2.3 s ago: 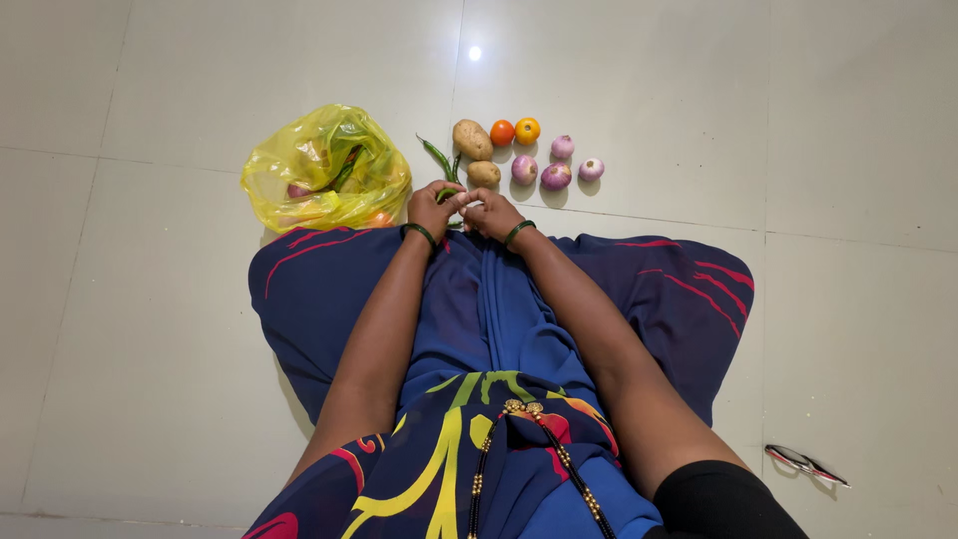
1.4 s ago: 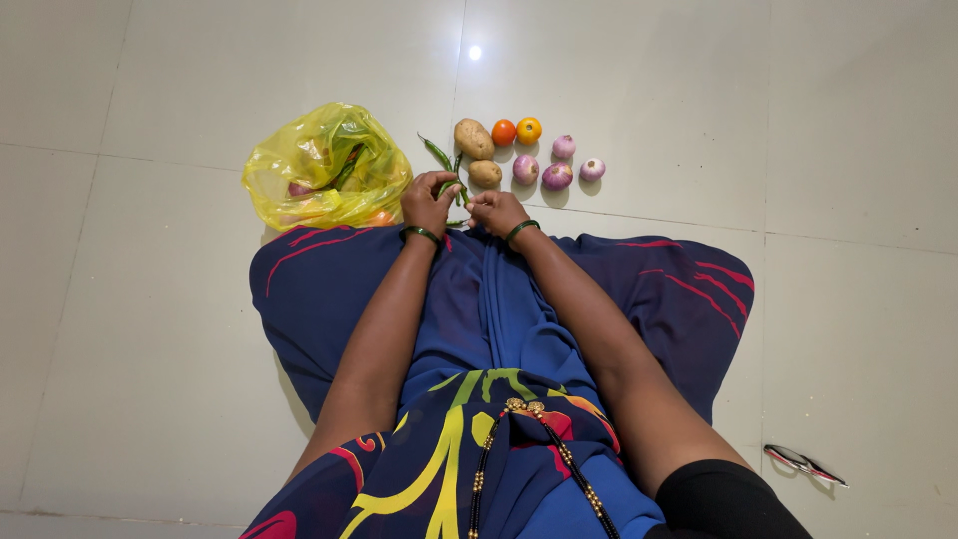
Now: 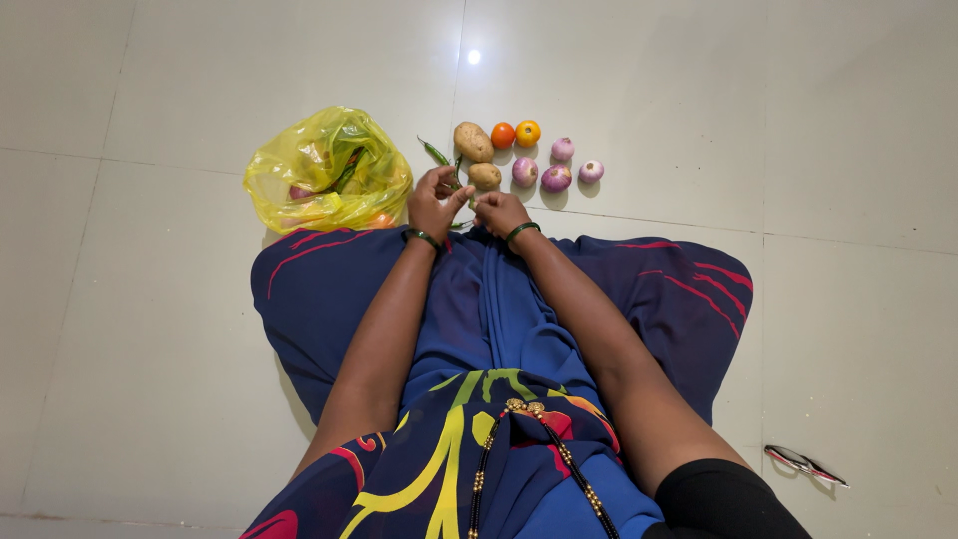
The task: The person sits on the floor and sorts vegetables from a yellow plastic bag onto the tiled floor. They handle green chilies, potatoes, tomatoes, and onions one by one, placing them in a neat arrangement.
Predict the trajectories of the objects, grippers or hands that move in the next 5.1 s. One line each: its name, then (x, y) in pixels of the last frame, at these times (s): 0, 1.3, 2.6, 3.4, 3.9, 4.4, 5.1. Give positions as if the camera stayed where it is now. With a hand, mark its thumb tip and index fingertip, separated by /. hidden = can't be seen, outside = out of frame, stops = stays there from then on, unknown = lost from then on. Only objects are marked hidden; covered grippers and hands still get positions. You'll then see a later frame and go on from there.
curved green chili: (455, 187) (475, 196) stops
left hand: (471, 188)/(453, 170) (470, 203)/(472, 199) (472, 206)/(476, 201) (475, 206)/(476, 206) (475, 206)/(475, 207) (473, 206)/(474, 207) (469, 210)/(473, 198)
right hand: (475, 205)/(474, 209) (479, 184)/(486, 181) (477, 186)/(483, 180) (479, 180)/(485, 180) (483, 177)/(488, 174) (474, 186)/(481, 185) (484, 180)/(494, 179)

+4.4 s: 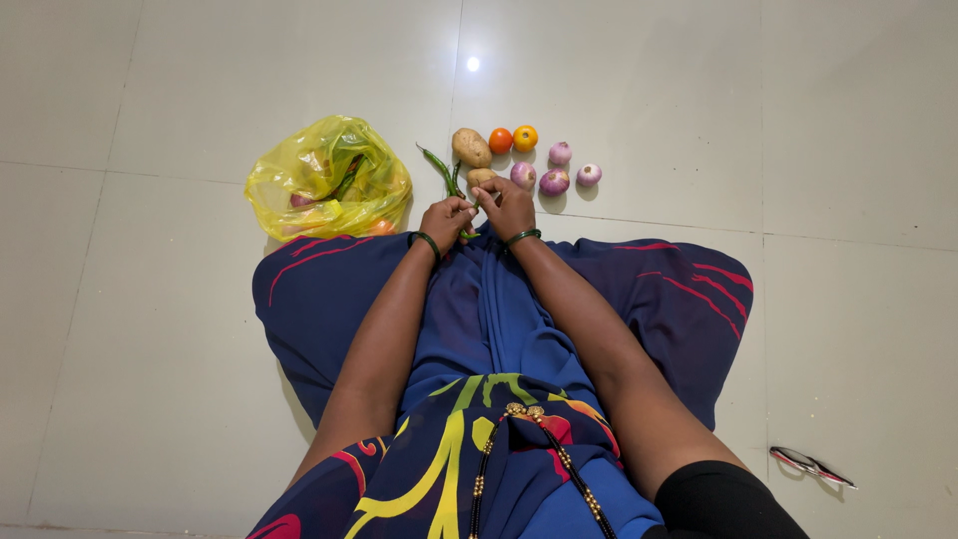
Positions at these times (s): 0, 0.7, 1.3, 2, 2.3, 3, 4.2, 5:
curved green chili: (476, 205) (479, 202) (489, 188) (491, 183) stops
left hand: (474, 211)/(475, 212) (470, 216)/(474, 204) (483, 216)/(482, 201) (472, 202)/(468, 202) (463, 198)/(460, 197) (449, 186)/(444, 189) (461, 194)/(456, 195) (468, 197)/(469, 200)
right hand: (474, 191)/(482, 190) (484, 185)/(494, 184) (497, 172)/(503, 175) (475, 192)/(475, 205) (477, 190)/(481, 200) (481, 186)/(487, 197) (475, 192)/(480, 197) (483, 187)/(484, 191)

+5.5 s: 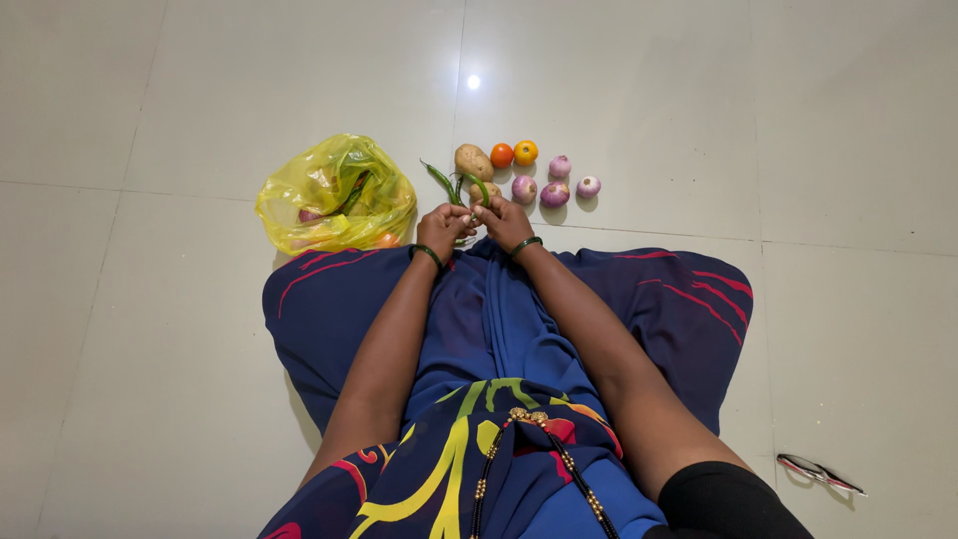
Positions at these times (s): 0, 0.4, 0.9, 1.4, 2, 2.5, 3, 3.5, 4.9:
curved green chili: (481, 187) (477, 196) (436, 208) (436, 208) (436, 208) (436, 208) (436, 208) (436, 208) hidden
bunch of green chilies: hidden hidden hidden hidden hidden hidden (314, 190) (427, 178) (466, 204)
left hand: (467, 217)/(469, 215) (442, 216)/(441, 213) (368, 204)/(346, 192) (378, 194)/(362, 166) (363, 192)/(351, 172) (359, 210)/(355, 196) (342, 225)/(331, 213) (438, 172)/(433, 172) (464, 205)/(471, 204)
right hand: (477, 209)/(474, 209) (483, 208)/(483, 219) (471, 187)/(471, 170) (467, 199)/(463, 184) (468, 198)/(462, 187) (472, 199)/(466, 193) (471, 203)/(466, 198) (467, 209)/(468, 179) (474, 199)/(472, 198)

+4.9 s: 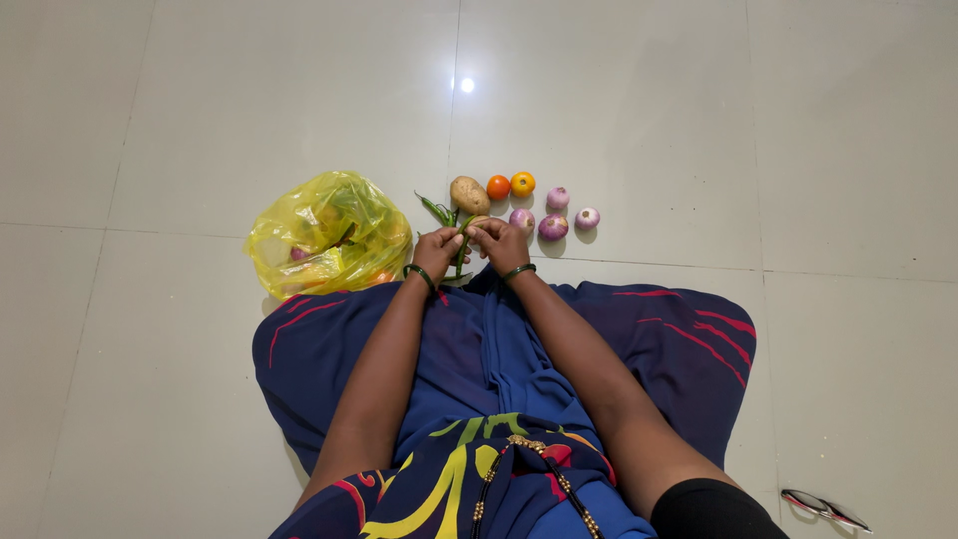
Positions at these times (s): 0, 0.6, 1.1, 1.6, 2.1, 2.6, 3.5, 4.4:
left hand: (462, 236)/(469, 235) (465, 237)/(467, 233) (459, 238)/(459, 230) (442, 224)/(442, 222) (445, 228)/(454, 221) (470, 241)/(469, 238) (455, 227)/(454, 227) (464, 232)/(460, 228)
right hand: (471, 230)/(470, 229) (497, 212)/(498, 215) (512, 206)/(510, 208) (483, 230)/(489, 225) (494, 226)/(496, 219) (477, 240)/(475, 227) (471, 247)/(469, 245) (475, 244)/(475, 240)

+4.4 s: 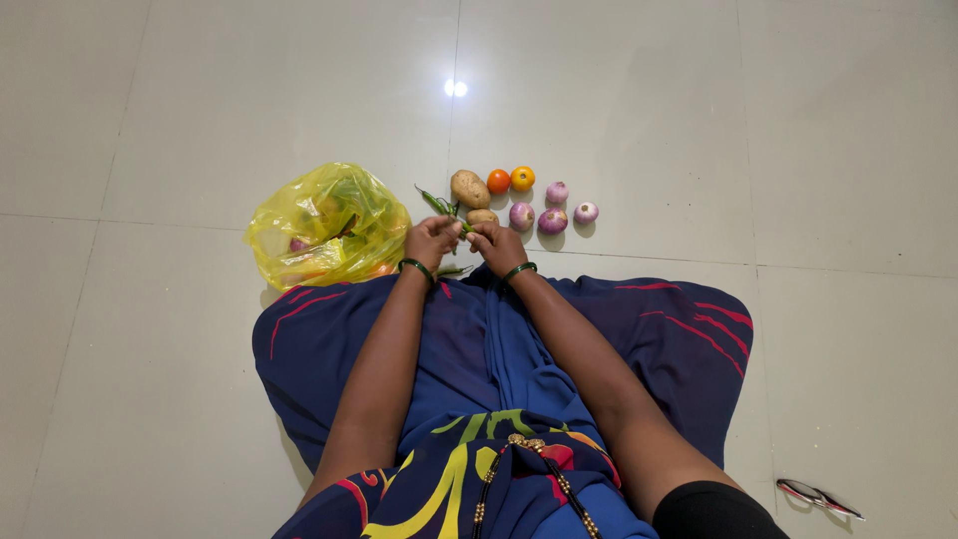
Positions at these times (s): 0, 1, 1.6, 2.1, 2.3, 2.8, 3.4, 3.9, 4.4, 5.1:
left hand: (459, 224)/(455, 220) (448, 218)/(445, 215) (444, 219)/(443, 221) (444, 224)/(443, 225) (442, 223)/(441, 225) (439, 217)/(440, 223) (454, 230)/(456, 223) (457, 228)/(454, 229) (458, 226)/(455, 229) (445, 220)/(443, 223)

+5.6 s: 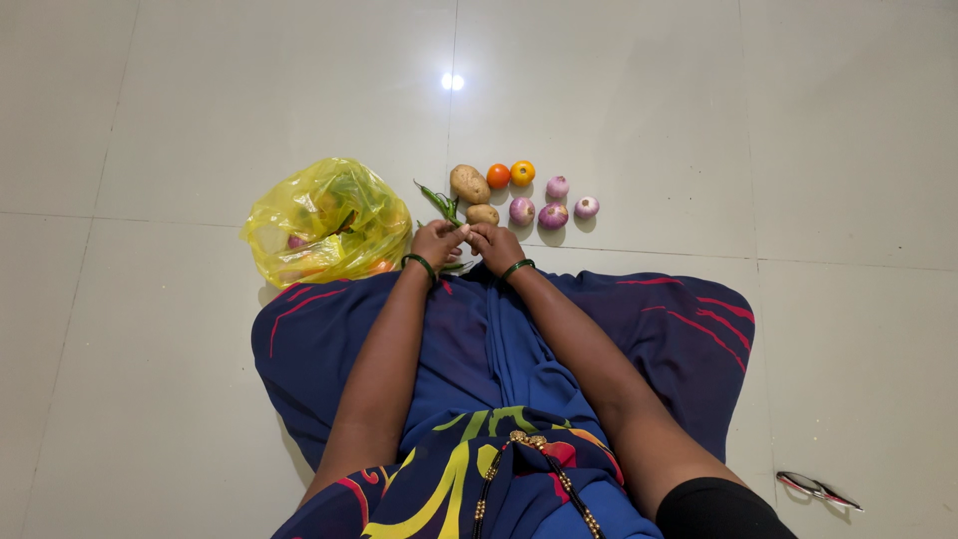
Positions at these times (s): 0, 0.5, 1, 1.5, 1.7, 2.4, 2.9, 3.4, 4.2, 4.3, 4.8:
bunch of green chilies: (457, 225) (454, 223) (449, 225) (444, 213) stops
left hand: (466, 228)/(458, 228) (455, 223)/(451, 226) (442, 211)/(439, 218) (462, 225)/(461, 230) (453, 220)/(451, 226) (352, 216)/(346, 216) (369, 230)/(358, 213) (360, 221)/(329, 202) (342, 218)/(304, 200) (346, 216)/(305, 197) (369, 224)/(325, 222)

